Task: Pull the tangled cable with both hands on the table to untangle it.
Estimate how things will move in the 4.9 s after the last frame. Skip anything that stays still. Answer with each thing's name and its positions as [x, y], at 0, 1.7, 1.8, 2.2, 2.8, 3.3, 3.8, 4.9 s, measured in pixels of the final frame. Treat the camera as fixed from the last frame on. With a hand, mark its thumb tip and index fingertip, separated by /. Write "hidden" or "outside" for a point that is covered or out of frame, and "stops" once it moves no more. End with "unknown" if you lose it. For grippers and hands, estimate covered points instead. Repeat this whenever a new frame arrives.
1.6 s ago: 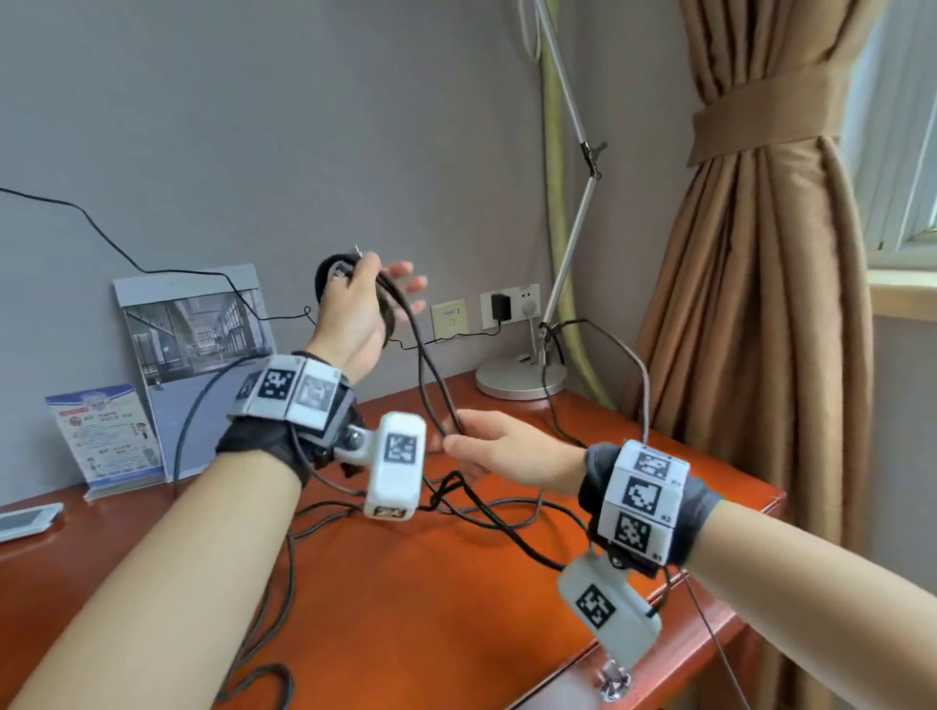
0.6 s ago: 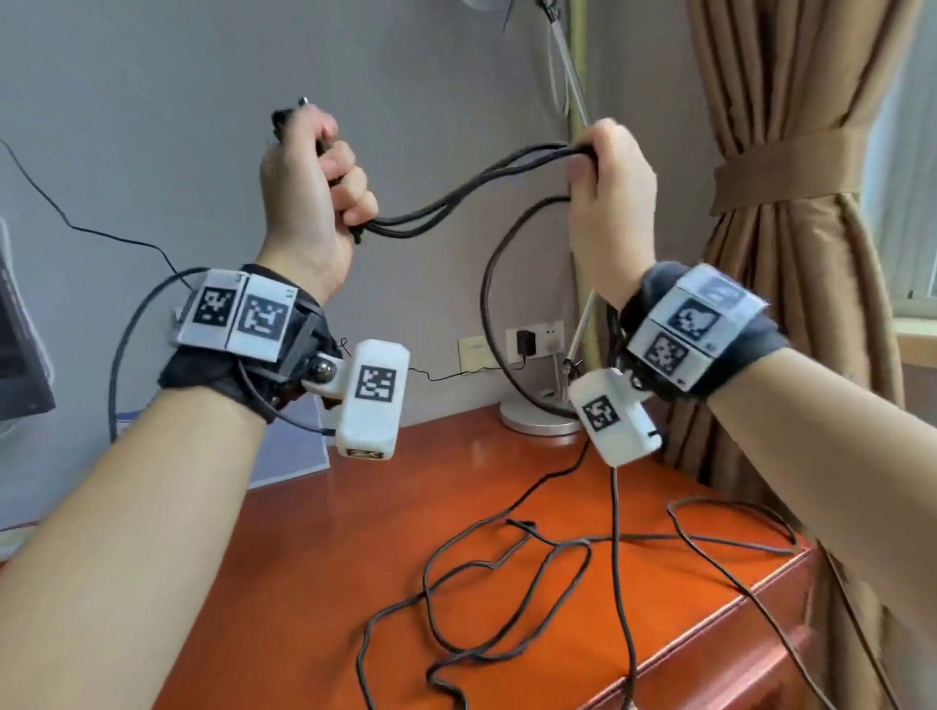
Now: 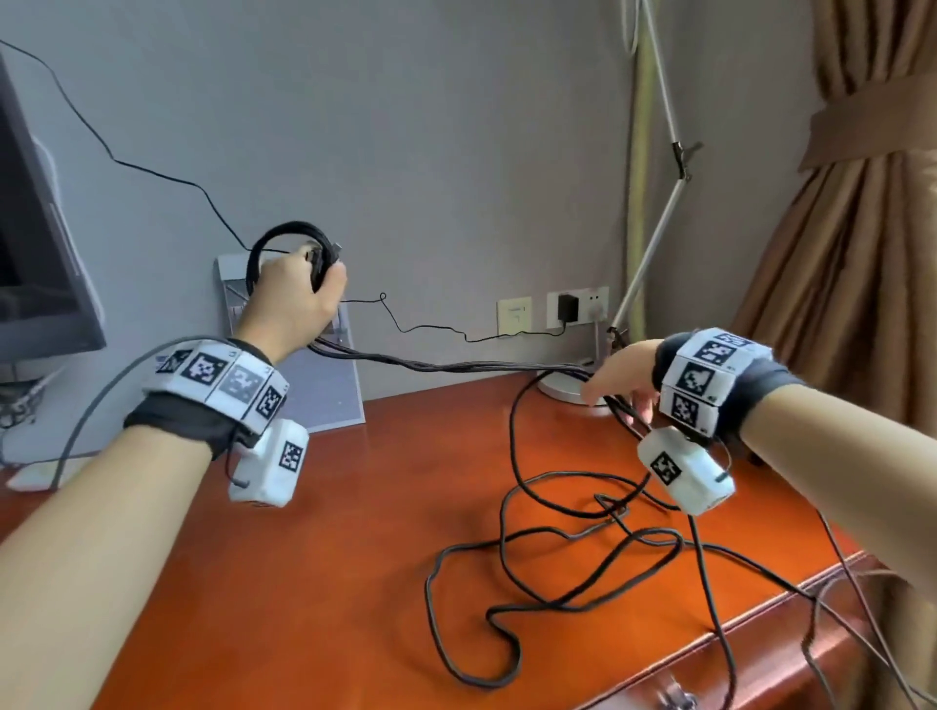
long black cable: [490, 367] [414, 486] [415, 490] [407, 472] [303, 434] [353, 417] [357, 359] [462, 390]
left hand: [334, 258]/[315, 289] [330, 356]/[309, 379] [335, 359]/[312, 381] [327, 365]/[304, 388] [224, 300]/[205, 320] [346, 352]/[334, 385] [341, 331]/[340, 361] [61, 260]/[76, 272]

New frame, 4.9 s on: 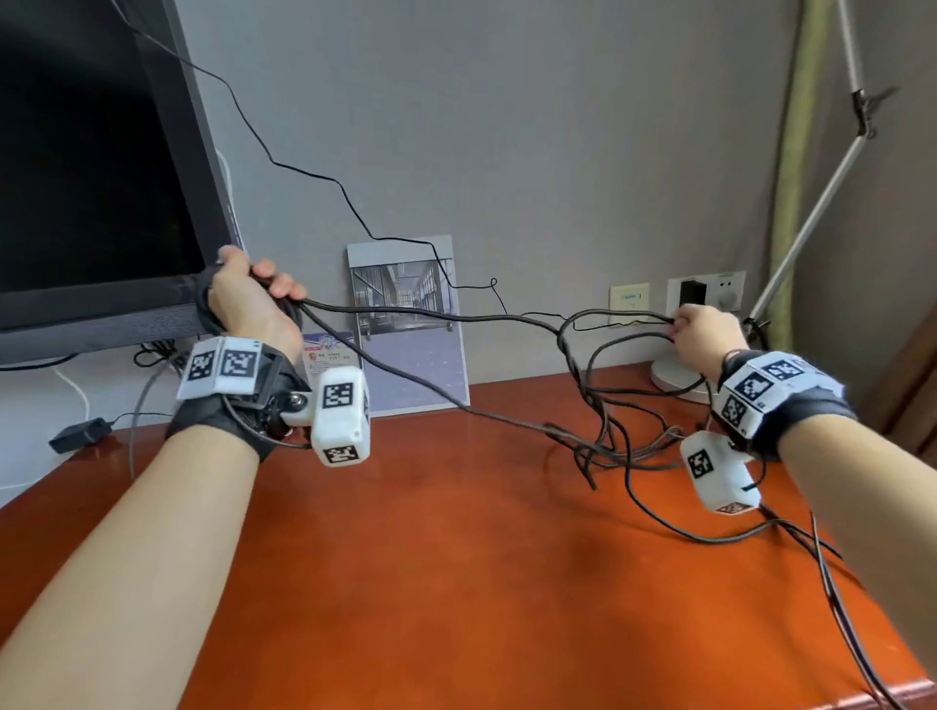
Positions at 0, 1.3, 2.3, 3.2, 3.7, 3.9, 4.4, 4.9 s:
long black cable: [578, 381] [504, 480] [483, 401] [556, 382] [527, 470] [527, 481] [522, 476] [567, 479]
left hand: [239, 251]/[250, 261] [422, 500]/[418, 492] [451, 404]/[430, 430] [268, 392]/[251, 421] [264, 415]/[251, 440] [269, 426]/[256, 450] [275, 402]/[266, 410] [312, 432]/[305, 440]
right hand: [678, 328]/[668, 338] [537, 439]/[540, 443] [545, 414]/[526, 382] [664, 339]/[659, 346] [600, 382]/[603, 395] [561, 431]/[566, 435] [614, 546]/[577, 468] [723, 571]/[762, 547]

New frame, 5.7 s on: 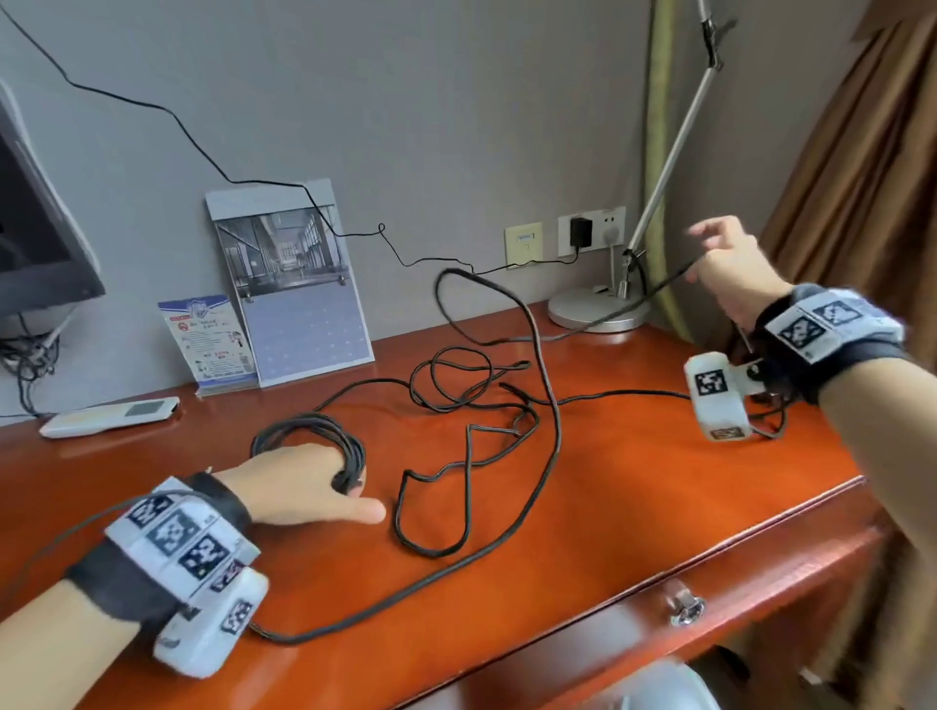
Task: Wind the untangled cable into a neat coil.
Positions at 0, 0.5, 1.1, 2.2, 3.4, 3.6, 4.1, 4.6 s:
long black cable: [490, 388] [479, 441] [463, 396] [282, 388] [333, 342] [338, 361] [360, 367] [397, 410]
left hand: [395, 524]/[344, 509] [402, 554]/[360, 536] [309, 459]/[294, 461] [203, 215]/[190, 267] [323, 305]/[311, 334] [292, 277]/[277, 310] [309, 248]/[288, 270] [393, 516]/[376, 507]
right hand: [696, 280]/[688, 245] [600, 454]/[556, 396] [657, 355]/[649, 355] [271, 457]/[267, 387] [340, 363]/[333, 360] [351, 409]/[343, 410] [387, 395]/[376, 391] [396, 361]/[385, 359]

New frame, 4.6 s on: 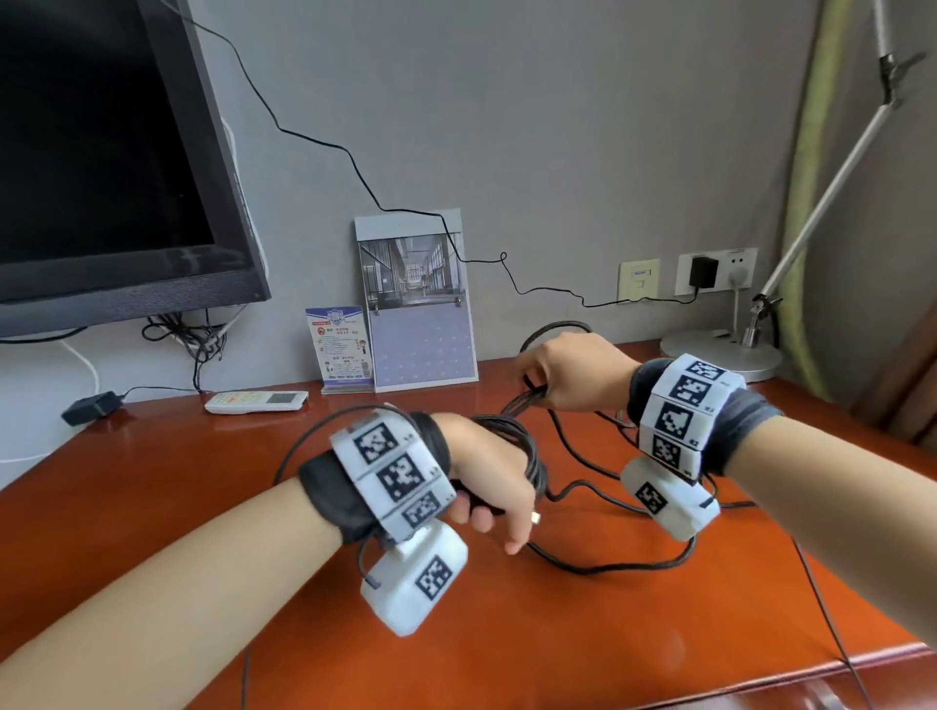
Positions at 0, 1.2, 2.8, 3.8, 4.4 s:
long black cable: [524, 436] [486, 394] [690, 91] [556, 441] [552, 415]
left hand: [516, 541]/[504, 529] [470, 289]/[480, 309] outside [421, 316]/[430, 328] [478, 284]/[482, 295]
right hand: [522, 388]/[512, 384] [484, 364]/[505, 304] [678, 206]/[673, 204] [674, 353]/[671, 364] [601, 485]/[610, 499]

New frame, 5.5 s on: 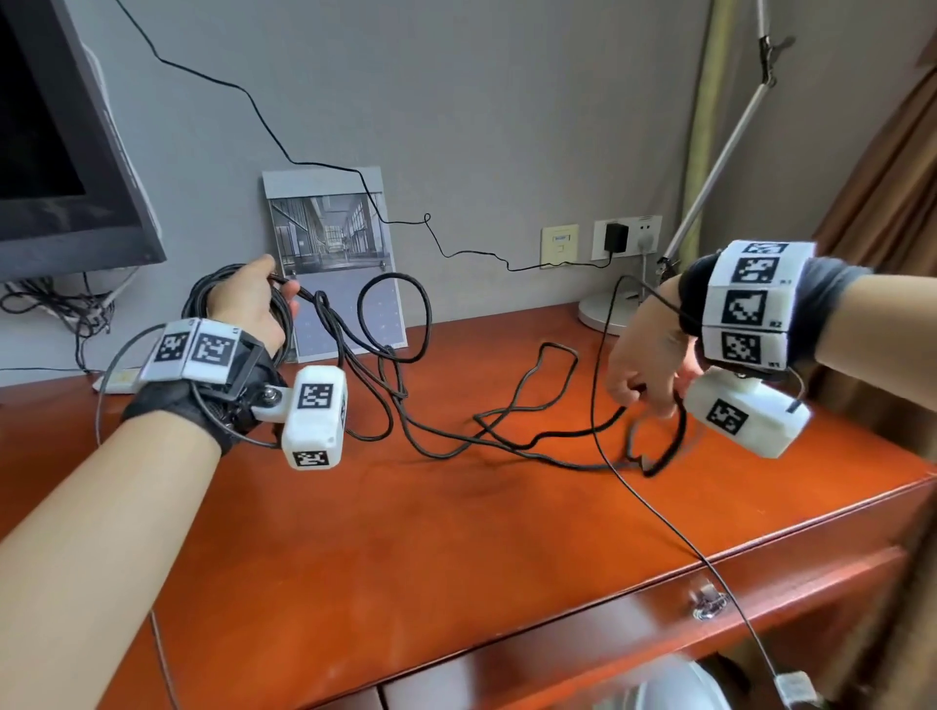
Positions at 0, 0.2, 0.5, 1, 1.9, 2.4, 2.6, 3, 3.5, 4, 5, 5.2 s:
long black cable: [417, 417] [418, 429] [394, 381] [402, 381] [448, 257] [463, 297] [448, 301] [430, 277] [400, 303] [381, 291] [442, 291] [443, 292]
left hand: [270, 259]/[277, 270] [258, 254]/[263, 262] [261, 261]/[267, 272] [285, 260]/[290, 269] [276, 39]/[299, 69] [381, 221]/[386, 232] [397, 230]/[401, 226] [395, 223]/[394, 241] [264, 255]/[268, 264] [295, 229]/[301, 241] [338, 233]/[353, 238] [372, 231]/[387, 239]

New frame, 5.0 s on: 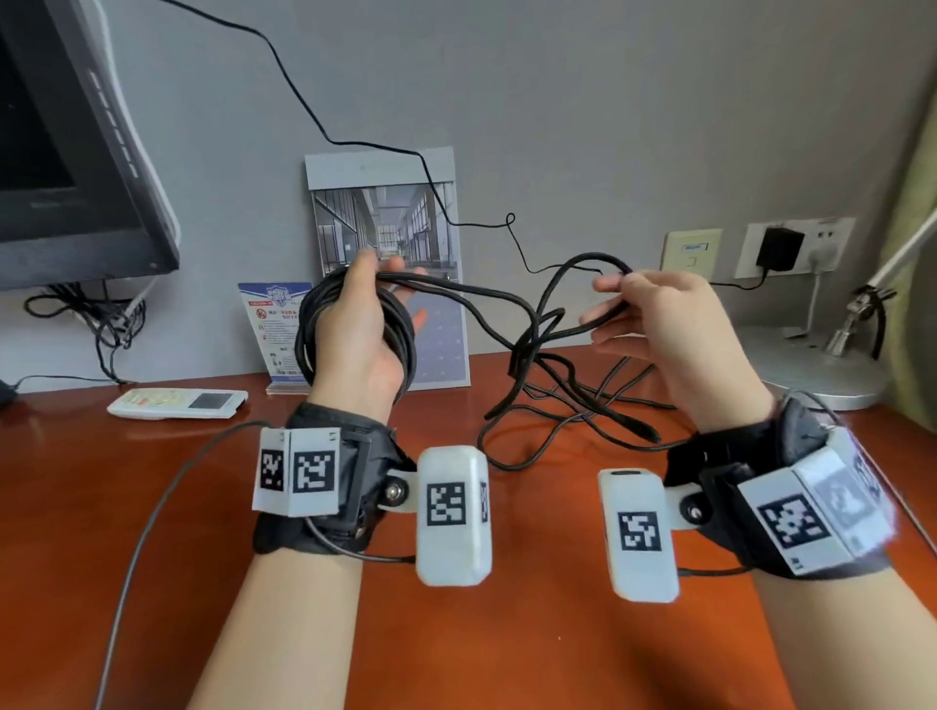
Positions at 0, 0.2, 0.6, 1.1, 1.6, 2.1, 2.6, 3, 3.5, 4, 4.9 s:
long black cable: [524, 348] [525, 354] [516, 392] [523, 392] [534, 407] [548, 380] [525, 352] [517, 340] [497, 357] [470, 351] [438, 389]
left hand: [373, 250]/[392, 261] [423, 248]/[443, 265] [509, 270]/[521, 305] [518, 335]/[545, 320] [545, 331]/[568, 342] [555, 310]/[516, 304] [507, 323]/[495, 332] [521, 306]/[513, 316] [465, 293]/[453, 302] [387, 284]/[396, 300] [382, 318]/[365, 317]
right hand: [620, 276]/[590, 283] [556, 281]/[539, 291] [478, 343]/[503, 341] [496, 361]/[517, 302] [505, 370]/[530, 370] [542, 343]/[558, 349] [517, 383]/[526, 305] [516, 362]/[532, 352] [516, 410]/[510, 312] [586, 383]/[550, 369] [513, 344]/[511, 356]

